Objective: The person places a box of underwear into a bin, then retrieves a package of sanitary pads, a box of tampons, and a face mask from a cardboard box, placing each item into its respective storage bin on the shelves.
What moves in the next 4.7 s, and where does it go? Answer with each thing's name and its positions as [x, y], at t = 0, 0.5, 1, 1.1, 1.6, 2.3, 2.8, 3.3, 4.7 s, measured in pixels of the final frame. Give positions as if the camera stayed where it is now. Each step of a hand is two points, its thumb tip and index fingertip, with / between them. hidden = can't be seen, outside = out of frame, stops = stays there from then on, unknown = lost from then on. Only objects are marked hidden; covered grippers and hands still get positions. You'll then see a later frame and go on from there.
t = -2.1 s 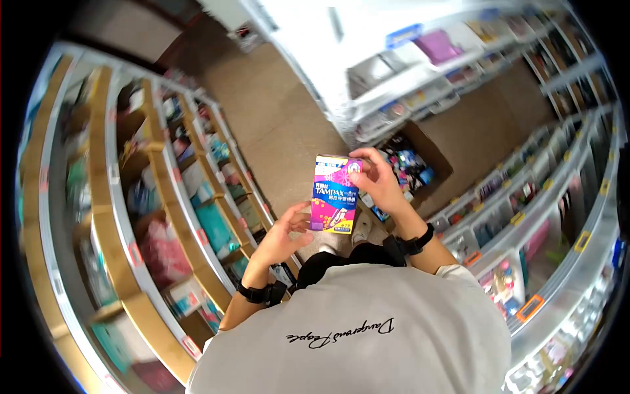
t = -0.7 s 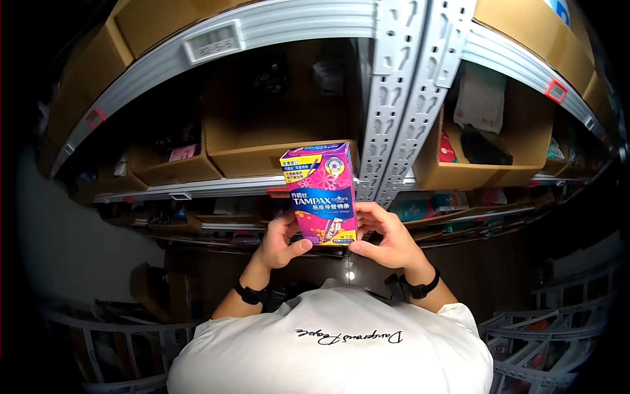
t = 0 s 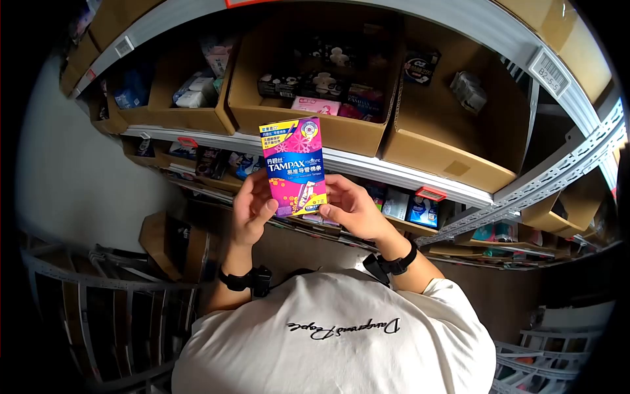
pink and blue Tampax box: [294, 167] [326, 163] [365, 174] [379, 163] [448, 181] [458, 212] [462, 202] [454, 198] [319, 127]
pink and blue Tampax box: [363, 101] [363, 101] [363, 101] [363, 101] [363, 101] [363, 101] [360, 137] [359, 136] [241, 119]
cardboard bin of pads and tampons: [313, 94] [313, 94] [313, 94] [313, 94] [306, 104] [299, 114] [303, 123] stops
left hand: [275, 200]/[271, 166] [305, 188]/[304, 161] [335, 195]/[338, 166] [342, 184]/[344, 153] [318, 148]/[311, 137] [350, 147]/[316, 142] [347, 133]/[335, 129] [365, 147]/[342, 127] [196, 149]/[250, 125]
right hand: [321, 206]/[314, 180] [348, 202]/[343, 178] [387, 179]/[400, 132] [397, 161]/[417, 107] [469, 190]/[492, 144] [479, 224]/[502, 183] [483, 210]/[504, 174] [476, 207]/[497, 165] [337, 183]/[366, 97]

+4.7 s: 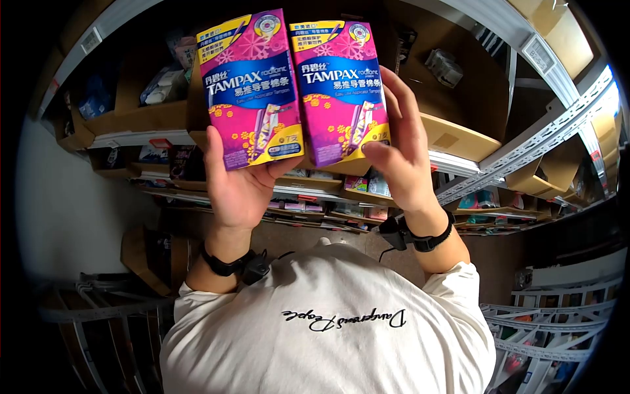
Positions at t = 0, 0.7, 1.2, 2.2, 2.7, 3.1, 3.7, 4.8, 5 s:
pink and blue Tampax box: [340, 93] [462, 100] [477, 88] [435, 159] [467, 167] [458, 136] [355, 23] [356, 32] [357, 34]
pink and blue Tampax box: [250, 91] [346, 81] [343, 117] stops
left hand: [199, 127]/[254, 99] [331, 85]/[309, 57] [324, 89]/[320, 70] [335, 105]/[339, 85] [346, 52]/[349, 32] [333, 44]/[352, 35] [297, 44]/[314, 28] [298, 39]/[303, 32] [300, 41]/[304, 32]
right hand: [365, 144]/[379, 66] [467, 123]/[517, 70] [493, 101]/[531, 60] [457, 173]/[484, 105] [489, 182]/[512, 128] [466, 157]/[541, 110] [367, 21]/outside [373, 32]/[357, 10] [370, 30]/[362, 10]

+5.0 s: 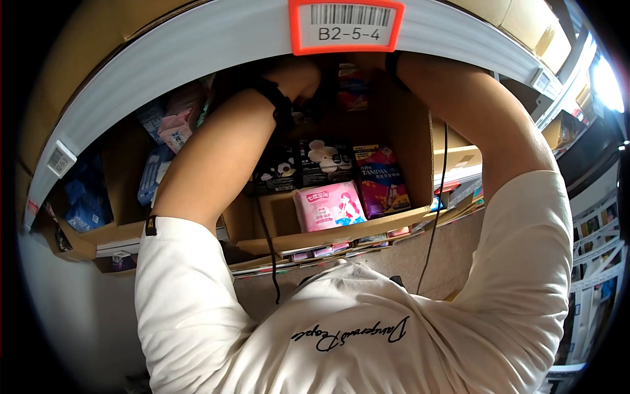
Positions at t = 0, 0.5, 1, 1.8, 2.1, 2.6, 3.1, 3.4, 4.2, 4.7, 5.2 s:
cardboard bin of pads and tampons: [325, 167] [325, 167] [325, 167] [333, 168] [328, 147] [321, 140] stops
left hand: [302, 99]/[301, 87] [314, 91]/[315, 71] [320, 95]/[323, 75] [341, 213]/[312, 191] [341, 192]/[309, 160] [358, 181]/[346, 160] [474, 236]/[478, 234] [506, 266]/[510, 266] [519, 277]/[519, 277] [490, 296]/[490, 299] [481, 288]/[481, 289]
right hand: [368, 72]/[352, 51] [349, 53]/[349, 30] [412, 219]/[414, 193] [406, 219]/[422, 180] [401, 195]/[412, 158] [407, 181]/[420, 151] [480, 258]/[481, 257] [493, 281]/[492, 281] [479, 314]/[475, 317] [463, 319]/[463, 325] [457, 319]/[456, 320]

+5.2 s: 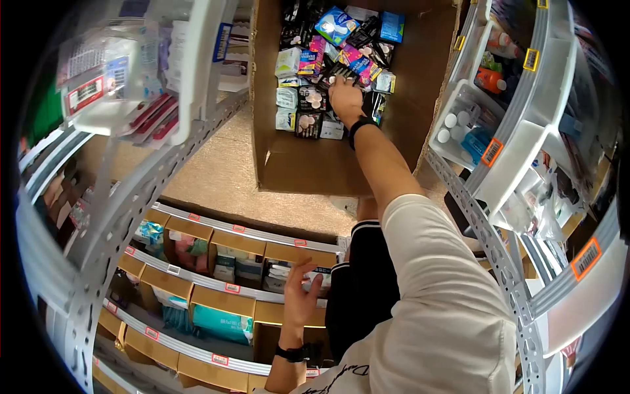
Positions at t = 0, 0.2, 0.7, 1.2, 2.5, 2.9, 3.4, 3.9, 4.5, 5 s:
black Kotex sanitary pad pack: [340, 77] [317, 108] outside outside outside outside outside outside outside outside
left hand: [318, 275]/[314, 265] [310, 303]/[306, 293] outside outside outside outside outside outside outside outside
right hand: [333, 90]/[335, 86] [326, 109]/[335, 108] outside outside outside outside outside outside outside outside

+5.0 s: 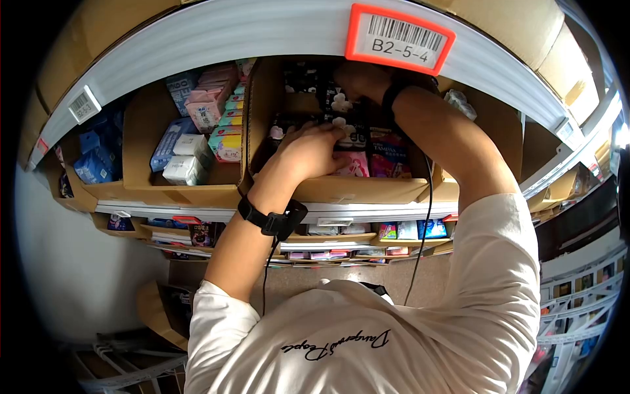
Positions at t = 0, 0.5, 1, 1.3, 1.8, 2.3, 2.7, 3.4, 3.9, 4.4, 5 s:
black face mask in clear wrapper: hidden hidden hidden hidden hidden hidden hidden hidden hidden [424, 355] [508, 337]
left hand: [346, 158]/[342, 131] [344, 158]/[341, 131] [345, 154]/[344, 131] [417, 185]/[420, 182] [502, 285]/[503, 284] [508, 301]/[508, 300] [515, 307]/[515, 306] [465, 330]/[468, 333] [453, 330]/[461, 335] [454, 329]/[461, 333] [511, 330]/[509, 329]
right hand: [354, 89]/[349, 78] [351, 85]/[346, 84] [350, 93]/[349, 77] [491, 249]/[488, 233] [480, 292]/[479, 290] [475, 316]/[472, 317] [484, 324]/[480, 326] [439, 347]/[435, 350] [426, 352]/[427, 359] [426, 357]/[423, 356] [508, 339]/[509, 338]

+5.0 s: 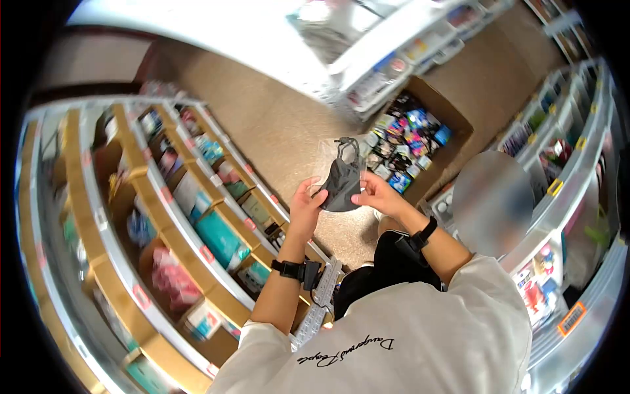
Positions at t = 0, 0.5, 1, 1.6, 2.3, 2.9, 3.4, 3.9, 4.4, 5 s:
black face mask in clear wrapper: [342, 179] [254, 379] outside outside outside outside [155, 389] [187, 365] [187, 357] [190, 357]
cardboard bin of masks and red packets: [178, 368] [178, 368] [178, 368] [178, 368] [178, 368] [178, 368] [185, 359] [193, 361] stops
left hand: [325, 189]/[322, 177] [253, 390]/[231, 382] outside outside outside outside outside outside stops
right hand: [351, 195]/[344, 178] [256, 370]/[249, 361] outside outside outside outside [147, 393]/[142, 390] [169, 362]/[154, 355] [187, 364]/[180, 356] [190, 363]/[182, 359]

